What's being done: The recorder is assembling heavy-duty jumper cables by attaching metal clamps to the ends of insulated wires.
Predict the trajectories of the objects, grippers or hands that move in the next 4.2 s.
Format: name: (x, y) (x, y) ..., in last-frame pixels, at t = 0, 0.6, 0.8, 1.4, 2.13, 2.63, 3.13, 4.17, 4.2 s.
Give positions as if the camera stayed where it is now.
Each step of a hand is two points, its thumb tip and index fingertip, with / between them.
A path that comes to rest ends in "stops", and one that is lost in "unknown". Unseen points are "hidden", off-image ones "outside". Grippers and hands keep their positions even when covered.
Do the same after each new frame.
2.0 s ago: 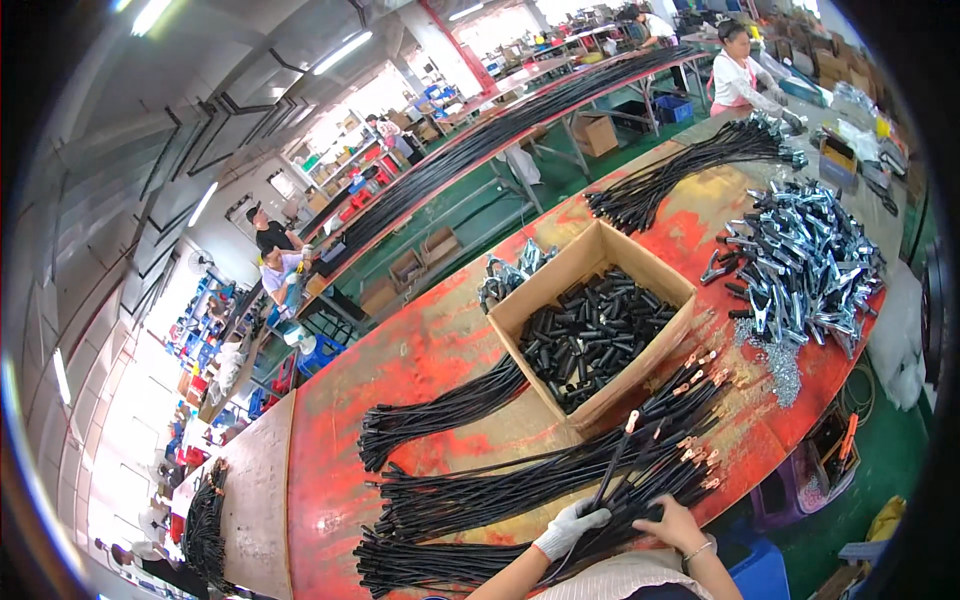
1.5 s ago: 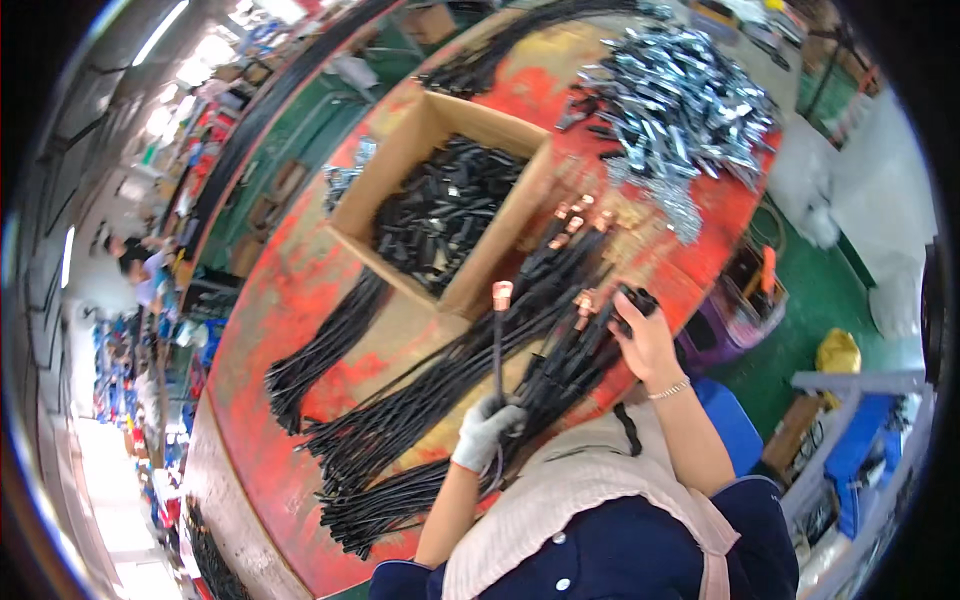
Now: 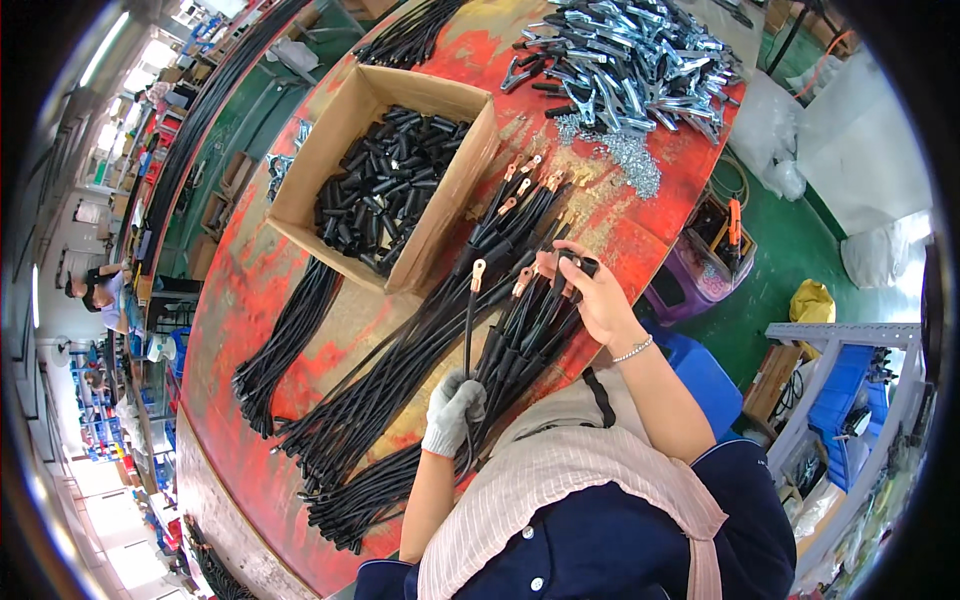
cardboard box of black sleeves: (384, 177) (384, 177) (384, 177) (384, 177) (384, 177) (384, 177) (378, 174) (218, 522) (215, 527)
black cable with copper lug: (468, 333) (481, 335) (481, 337) (493, 328) (509, 333) (508, 337) hidden hidden hidden
black rubber sleeves: (571, 270) (568, 272) (567, 281) (550, 332) (553, 291) (522, 358) hidden hidden hidden
left hand: (475, 386)/(475, 378) (479, 389)/(479, 382) (478, 391)/(480, 383) (482, 384)/(487, 371) (490, 392)/(499, 382) (500, 403)/(485, 364) (408, 301)/(400, 289) (293, 530)/(291, 530) (290, 535)/(288, 534)
right hand: (563, 262)/(556, 244) (578, 255)/(565, 243) (578, 273)/(561, 248) (547, 336)/(544, 320) (558, 285)/(551, 271) (510, 381)/(523, 374) (543, 312)/(529, 298) (381, 427)/(360, 394) (390, 426)/(370, 394)

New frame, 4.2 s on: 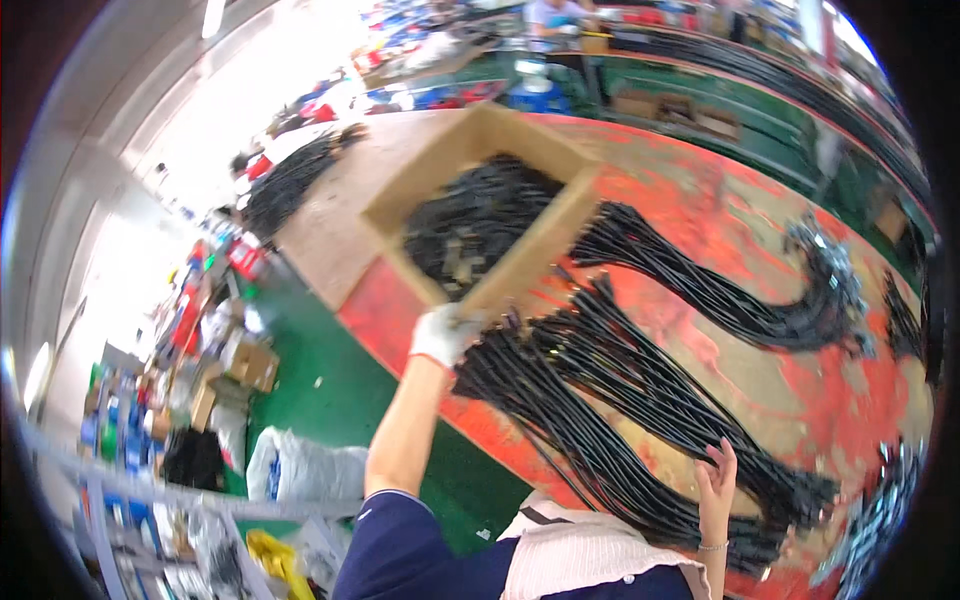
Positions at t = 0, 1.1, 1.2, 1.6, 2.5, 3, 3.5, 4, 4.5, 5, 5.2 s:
cardboard box of black sleeves: (483, 213) (585, 299) stops
bundle of black cables with copper lugs: (667, 393) (667, 393) (667, 393) (664, 432) (686, 466) (699, 457) (688, 423) (706, 416) (712, 428) (733, 440) (753, 445)
left hand: (496, 325)/(493, 319) (739, 512)/(760, 475) (749, 497)/(779, 458) (750, 486)/(771, 457) (770, 499)/(784, 472) (767, 493)/(784, 466) (759, 486)/(777, 457) (762, 492)/(779, 453) (762, 494)/(778, 458) (768, 491)/(786, 462) (798, 499)/(806, 465)
right hand: (706, 468)/(728, 438) (786, 591)/(798, 594) (789, 583)/(802, 582) (774, 573)/(788, 565) (770, 579)/(783, 574) (776, 575)/(785, 570) (823, 567)/(836, 560) unknown

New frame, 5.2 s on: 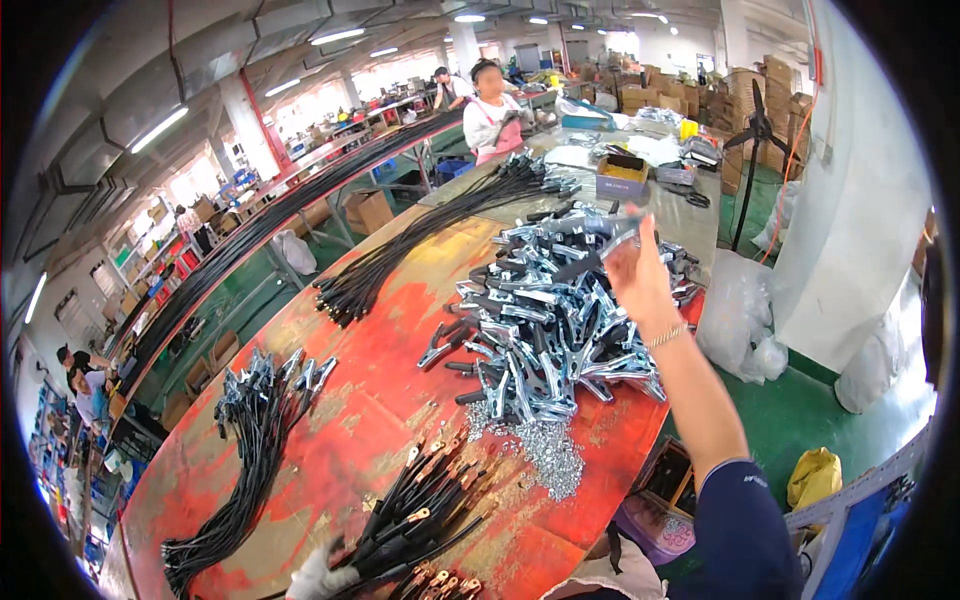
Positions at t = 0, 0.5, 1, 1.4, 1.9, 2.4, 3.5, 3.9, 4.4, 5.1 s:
bundle of black cables with copper lugs: (363, 561) (365, 567) (373, 550) (382, 550) (365, 561) (385, 576) (368, 575) stops
metal clamp with black grip: (607, 247) (628, 392) (633, 389) (634, 390) (641, 419) (633, 422) (634, 452) (628, 494) (614, 499) (592, 505)
left hand: (362, 573)/(345, 542) (361, 534)/(360, 530) (354, 534)/(360, 530) (361, 536)/(365, 534) (353, 535)/(359, 532) (378, 559)/(379, 548) (422, 564)/(413, 551) (433, 585)/(428, 564) (433, 581)/(433, 562) (368, 575)/(365, 568)
right hand: (642, 222)/(622, 213) (651, 392)/(636, 390) (663, 393)/(651, 383) (665, 392)/(654, 380) (671, 416)/(655, 405) (661, 420)/(641, 407) (650, 446)/(634, 428) (641, 492)/(624, 469) (628, 496)/(610, 475) (606, 487)/(586, 485)

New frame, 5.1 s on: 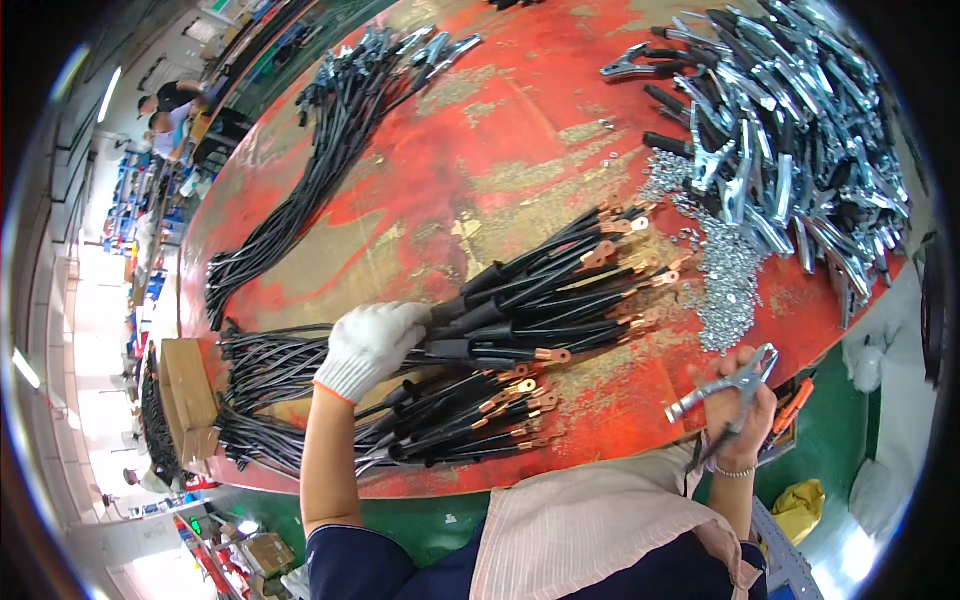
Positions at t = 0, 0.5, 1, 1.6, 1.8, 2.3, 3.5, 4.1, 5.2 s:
metal clamp with black grip: (735, 390) (604, 256) (623, 383) (740, 342) (751, 353) (721, 361) (717, 351) (703, 216) (667, 238)
black cable with lug and sleeve: hidden hidden hidden hidden (569, 240) (544, 212) (570, 247) (586, 241) (585, 251)
left hand: (421, 332)/(420, 318) (428, 330)/(424, 318) (404, 320)/(407, 306) (566, 291)/(557, 264) (558, 262)/(549, 238) (550, 219)/(554, 228) (575, 259)/(570, 248) (575, 253)/(579, 255) (590, 258)/(581, 265)
right hand: (763, 384)/(743, 358) (612, 271)/(603, 245) (628, 381)/(616, 345) (759, 336)/(772, 287) (751, 350)/(769, 301) (732, 365)/(743, 315) (735, 346)/(737, 302) (718, 225)/(725, 173) (677, 251)/(692, 193)

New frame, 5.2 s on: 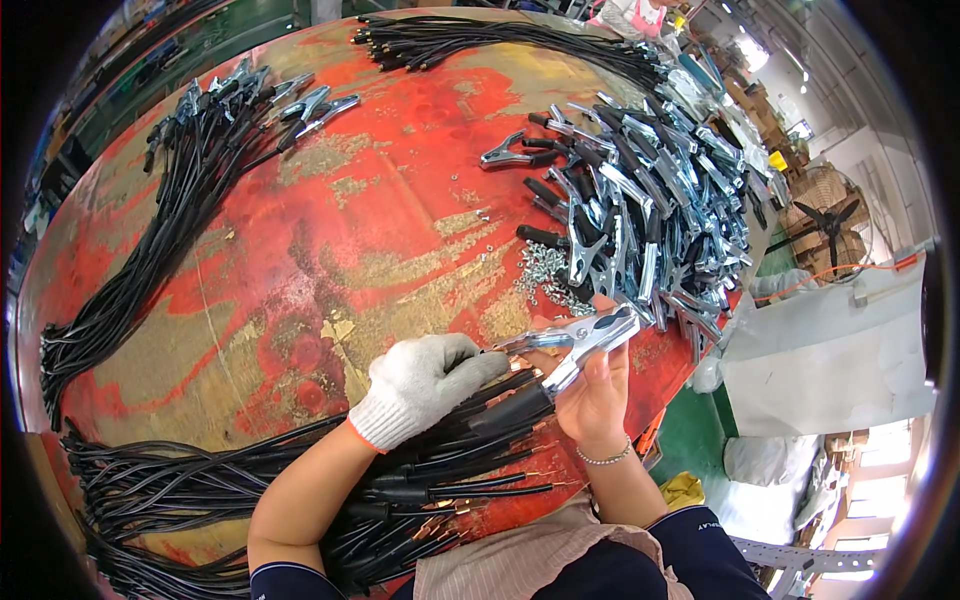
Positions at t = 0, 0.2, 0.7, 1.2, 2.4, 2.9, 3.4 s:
metal clamp with black grip: (578, 342) (566, 344) (482, 271) (532, 297) (461, 256) (480, 257) (484, 261)
black cable with lug and sleeve: (483, 354) (488, 354) (440, 315) (469, 323) (430, 303) (439, 304) (443, 303)
left hand: (495, 363)/(475, 366) (495, 361)/(488, 345) (458, 316)/(470, 315) (476, 338)/(477, 331) (447, 308)/(454, 292) (455, 316)/(456, 291) (453, 318)/(456, 291)
right hand: (596, 357)/(594, 298) (588, 351)/(577, 296) (490, 255)/(496, 248) (497, 315)/(494, 306) (490, 258)/(494, 250) (463, 300)/(462, 285) (461, 306)/(461, 288)

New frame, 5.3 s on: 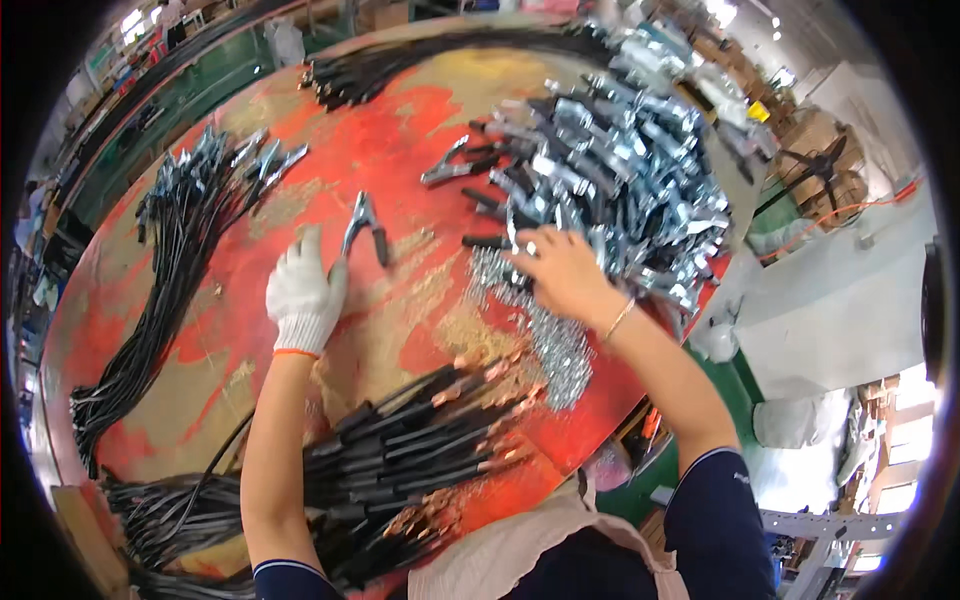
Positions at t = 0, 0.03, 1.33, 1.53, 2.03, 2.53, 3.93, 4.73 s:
metal clamp with black grip: (513, 243) (516, 252) (548, 341) (522, 342) (521, 346) (523, 349) (513, 331) (436, 279)
black cable with lug and sleeve: hidden hidden (460, 356) (453, 361) (453, 360) (472, 359) (453, 355) (421, 314)
left hand: (339, 268)/(324, 249) (351, 273)/(337, 251) (455, 368)/(455, 368) (462, 372)/(452, 380) (462, 368)/(451, 380) (465, 368)/(463, 353) (457, 362)/(459, 358) (420, 325)/(428, 308)
right hand: (539, 280)/(515, 256) (537, 281)/(514, 260) (593, 335)/(576, 313) (568, 336)/(553, 313) (565, 345)/(551, 315) (555, 344)/(544, 318) (490, 338)/(485, 333) (507, 321)/(508, 311)

